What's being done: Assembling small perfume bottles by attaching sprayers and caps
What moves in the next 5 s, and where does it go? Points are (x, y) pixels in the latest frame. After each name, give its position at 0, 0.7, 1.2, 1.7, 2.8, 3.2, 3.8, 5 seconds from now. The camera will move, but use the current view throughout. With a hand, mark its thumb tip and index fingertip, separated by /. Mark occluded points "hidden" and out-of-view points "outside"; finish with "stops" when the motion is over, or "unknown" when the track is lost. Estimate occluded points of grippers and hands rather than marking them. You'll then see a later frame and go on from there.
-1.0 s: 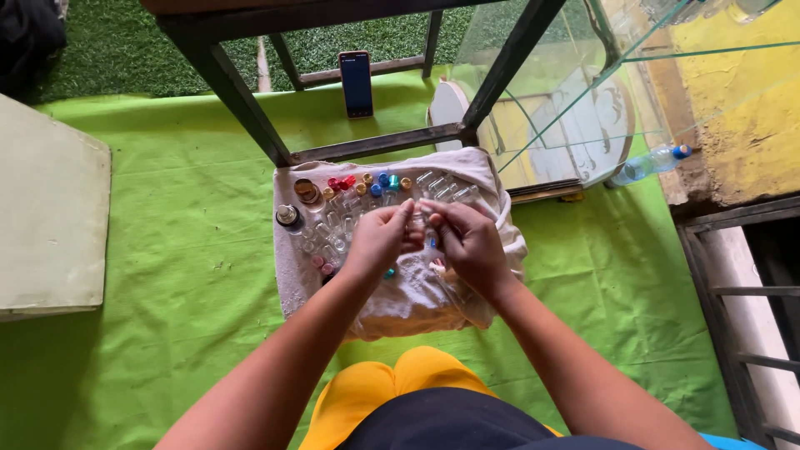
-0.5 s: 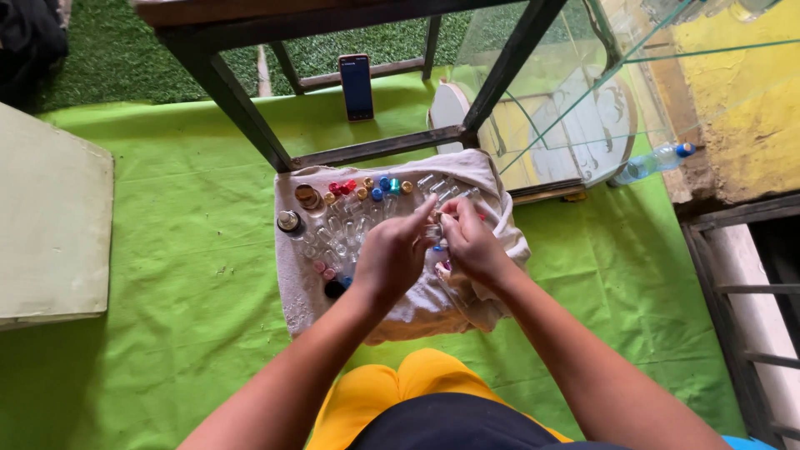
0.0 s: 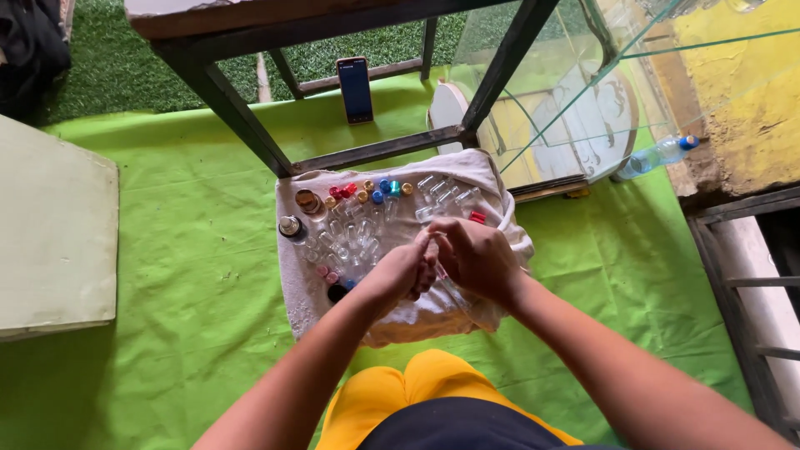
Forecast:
small clear glass perfume bottle: (431, 249) (437, 248) (441, 241) (447, 242) (440, 244) (442, 239) (431, 247) (435, 250)
left hand: (427, 226)/(431, 264) (429, 239)/(434, 251) (425, 238)/(429, 230) (438, 250)/(447, 252) (437, 254)/(435, 240) (436, 245)/(435, 234) (456, 265)/(432, 228) (455, 269)/(434, 225)
right hand: (434, 239)/(429, 229) (448, 233)/(439, 216) (461, 231)/(443, 213) (455, 235)/(436, 218) (452, 235)/(434, 214) (450, 227)/(442, 219) (436, 233)/(438, 222) (453, 223)/(444, 211)

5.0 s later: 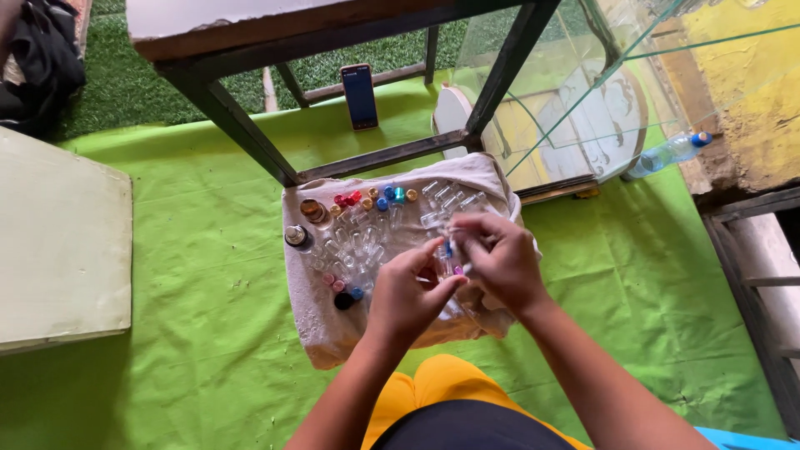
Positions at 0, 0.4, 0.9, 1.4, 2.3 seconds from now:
small clear glass perfume bottle: (441, 262) (434, 254) (416, 235) (437, 246) (431, 237)
left hand: (462, 281)/(440, 237) (452, 273)/(428, 231) (430, 235)/(413, 224) (446, 240)/(429, 250) (430, 232)/(430, 217)
right hand: (459, 234)/(450, 223) (442, 248)/(437, 237) (454, 235)/(442, 224) (457, 254)/(446, 239) (438, 246)/(429, 234)

